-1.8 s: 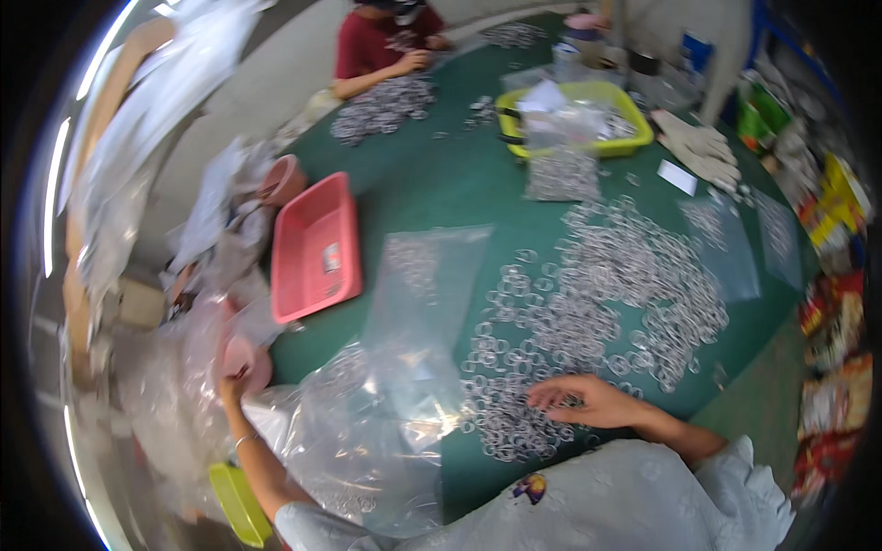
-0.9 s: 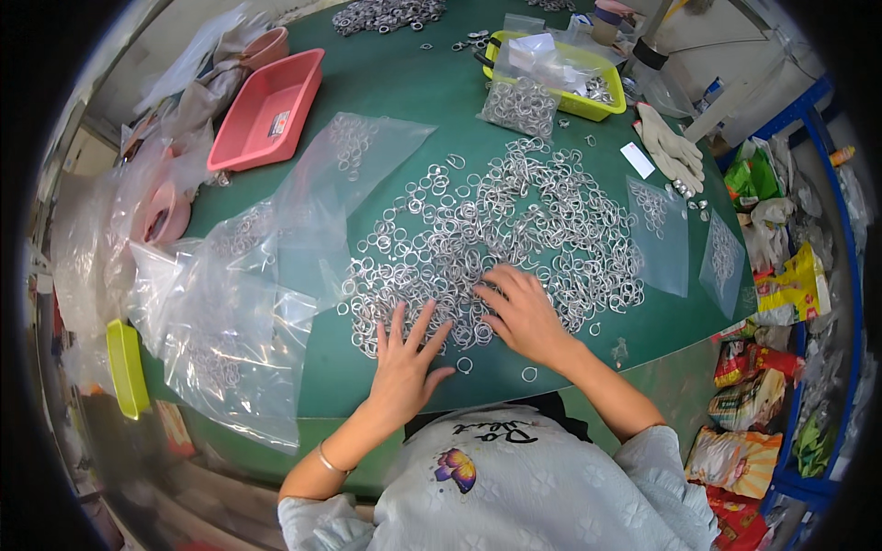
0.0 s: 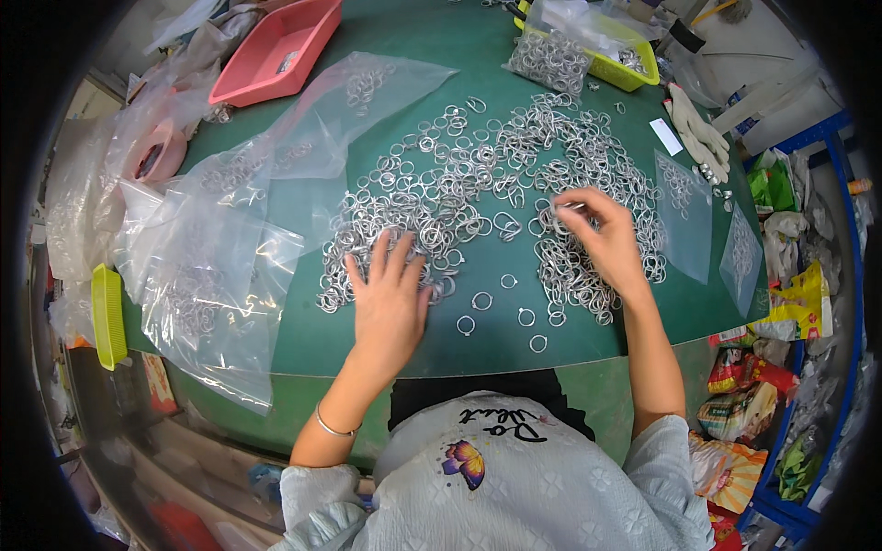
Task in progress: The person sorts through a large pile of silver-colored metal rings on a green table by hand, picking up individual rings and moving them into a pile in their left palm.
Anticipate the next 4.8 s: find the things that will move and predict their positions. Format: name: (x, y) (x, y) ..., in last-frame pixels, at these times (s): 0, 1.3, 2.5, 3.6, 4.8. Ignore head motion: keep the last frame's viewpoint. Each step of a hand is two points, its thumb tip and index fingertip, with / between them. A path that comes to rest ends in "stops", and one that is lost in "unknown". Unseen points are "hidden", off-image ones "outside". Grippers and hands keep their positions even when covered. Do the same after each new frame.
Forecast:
handful of silver metal rings: hidden (465, 367) (487, 314) (468, 357) (496, 337)
left hand: (424, 288)/(423, 261) (477, 324)/(509, 330) (477, 312)/(499, 307) (483, 318)/(509, 313) (486, 321)/(521, 317)
right hand: (559, 217)/(557, 202) (522, 247)/(519, 222) (508, 303)/(493, 286) (497, 356)/(487, 357) (514, 325)/(510, 315)

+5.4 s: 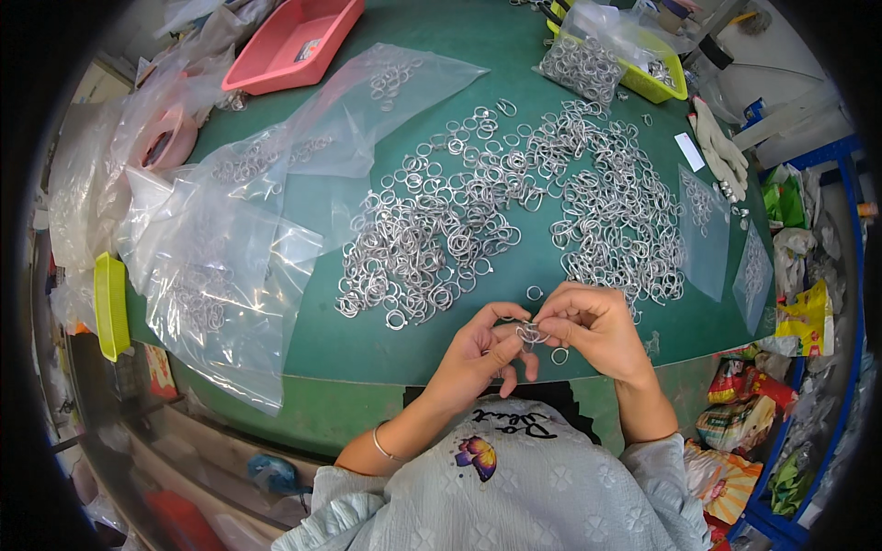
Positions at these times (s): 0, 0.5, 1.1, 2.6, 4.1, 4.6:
handful of silver metal rings: (524, 335) (505, 345) (501, 322) (478, 323) (480, 363) (486, 360)
left hand: (518, 332)/(526, 315) (496, 310)/(519, 306) (504, 309)/(515, 293) (489, 319)/(498, 303) (486, 324)/(510, 340) (489, 328)/(518, 315)
right hand: (541, 322)/(539, 321) (538, 295)/(540, 274) (528, 296)/(528, 282) (564, 281)/(567, 251) (546, 283)/(552, 267) (520, 261)/(521, 239)

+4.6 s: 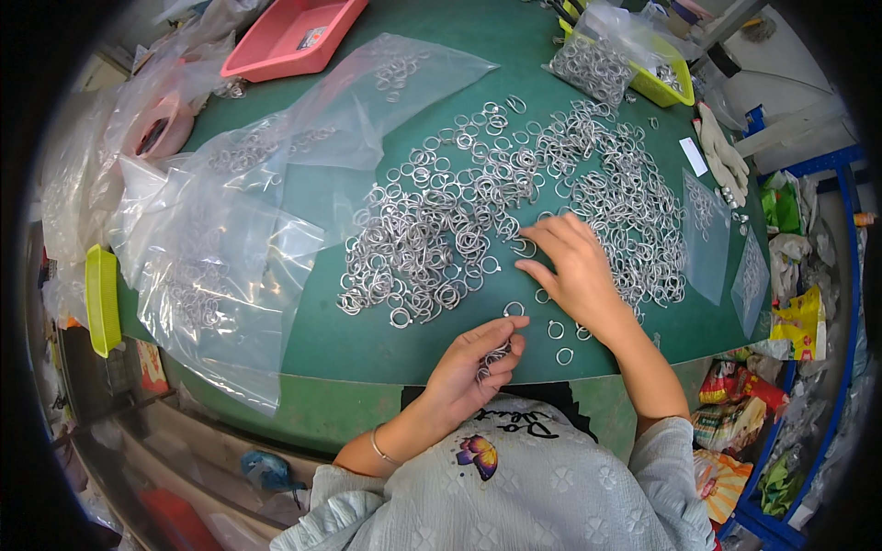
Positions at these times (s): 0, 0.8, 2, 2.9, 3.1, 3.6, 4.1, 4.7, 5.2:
handful of silver metal rings: (492, 360) (488, 348) (485, 344) (484, 330) (480, 326) (474, 333) (464, 325) (481, 348) (492, 345)
left hand: (496, 327)/(524, 315) (486, 300)/(514, 298) (490, 311)/(508, 297) (489, 296)/(507, 296) (495, 304)/(507, 300) (494, 307)/(509, 305) (464, 304)/(469, 288) (480, 303)/(506, 315) (486, 308)/(512, 307)
right hand: (527, 261)/(529, 239) (510, 247)/(517, 230) (537, 240)/(543, 225) (523, 303)/(517, 293) (530, 299)/(526, 290) (522, 311)/(525, 300) (552, 278)/(557, 272) (540, 225)/(538, 210) (520, 228)/(524, 205)

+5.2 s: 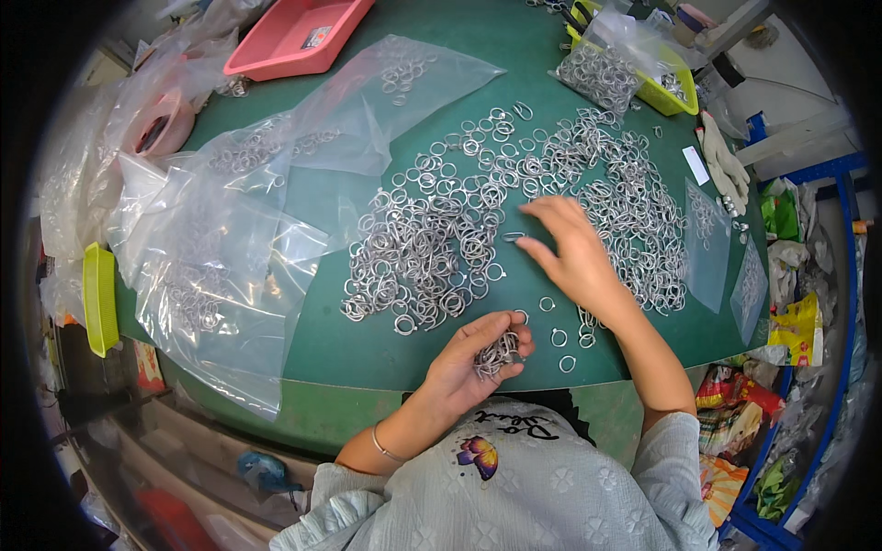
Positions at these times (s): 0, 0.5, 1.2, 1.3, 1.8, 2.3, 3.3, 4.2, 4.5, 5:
left hand: (491, 316)/(516, 316) (478, 307)/(507, 296) (493, 307)/(515, 292) (489, 304)/(513, 291) (473, 302)/(512, 297) (497, 324)/(514, 314) (492, 328)/(513, 339) (496, 325)/(522, 316) stops
right hand: (526, 236)/(530, 214) (520, 271)/(516, 262) (527, 286)/(515, 277) (518, 275)/(512, 260) (532, 210)/(532, 199) (530, 228)/(534, 216) (527, 238)/(526, 221) (558, 245)/(559, 240) (557, 239)/(558, 233) (555, 254)/(559, 250)

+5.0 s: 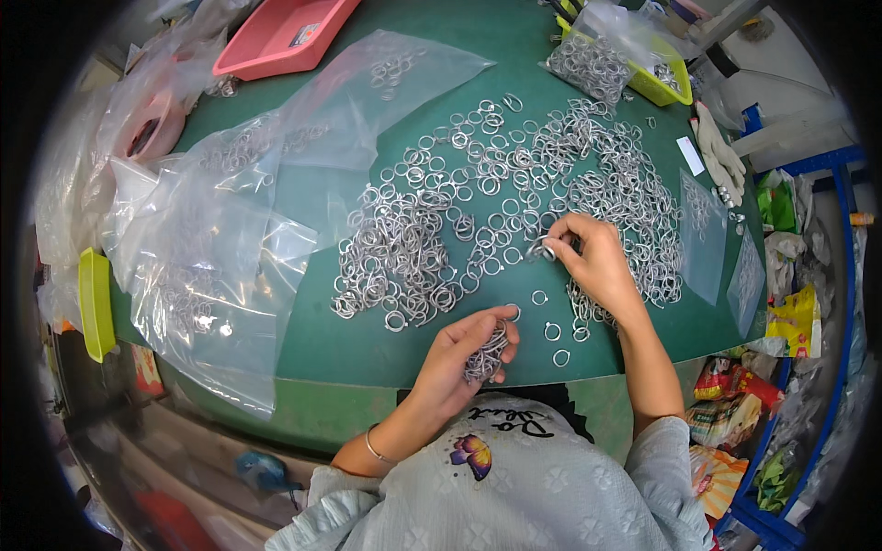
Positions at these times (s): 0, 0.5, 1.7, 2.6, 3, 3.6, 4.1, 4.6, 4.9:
handful of silver metal rings: (485, 353) (484, 356) (491, 351) (472, 329) (476, 350) (474, 370) (460, 360) (286, 343) (235, 356)
left hand: (488, 319)/(514, 312) (495, 326)/(512, 306) (496, 319)/(516, 322) (498, 326)/(500, 293) (455, 316)/(495, 307) (460, 334)/(494, 337) (451, 333)/(466, 320) (259, 323)/(261, 306) (209, 343)/(210, 326)
right hand: (548, 248)/(553, 244) (546, 256)/(551, 255) (531, 292)/(522, 295) (544, 282)/(525, 284) (501, 353)/(502, 337) (484, 273)/(473, 250) (534, 235)/(538, 225) (460, 288)/(456, 267) (467, 300)/(461, 280)

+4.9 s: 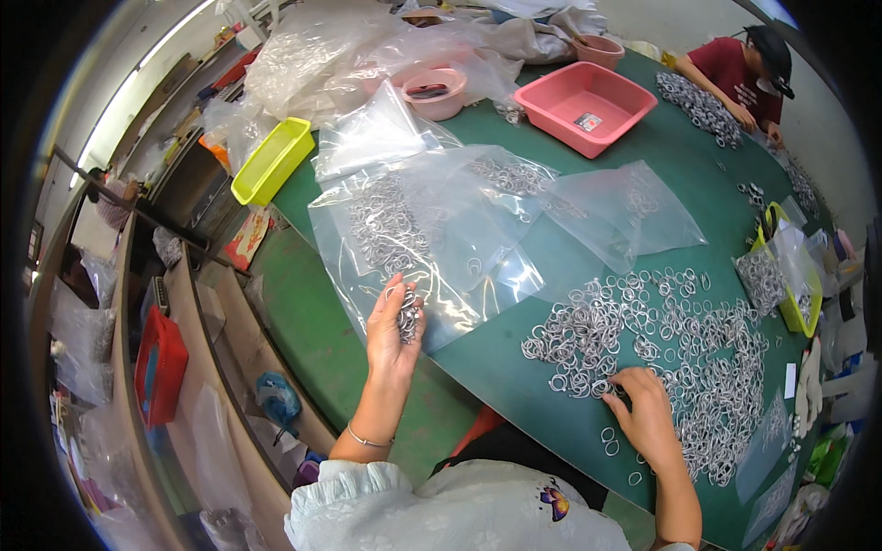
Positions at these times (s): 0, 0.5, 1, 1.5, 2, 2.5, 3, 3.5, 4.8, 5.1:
handful of silver metal rings: (408, 313) (494, 397) (416, 251) hidden hidden hidden hidden hidden hidden hidden
small cluster of silver rings: hidden hidden hidden hidden (652, 376) (622, 396) (628, 415) (605, 425) (591, 453) (596, 434)
small cluster of silver rings: hidden hidden hidden hidden (563, 363) (574, 366) (590, 404) (596, 423) (573, 456) (564, 447)
left hand: (400, 286)/(403, 275) (501, 370)/(511, 360) (405, 241)/(378, 227) (511, 351)/(515, 325) (550, 379)/(563, 366) (561, 374)/(573, 361) (581, 399)/(592, 382) (587, 422)/(599, 412) (592, 447)/(603, 437) (594, 420)/(605, 430)
right hand: (610, 396)/(616, 381) (505, 317)/(499, 304) (500, 264)/(499, 262) (584, 381)/(580, 356) (659, 377)/(654, 370) (630, 402)/(625, 389) (637, 414)/(630, 401) (606, 430)/(613, 427) (601, 463)/(610, 459) (587, 465)/(590, 455)

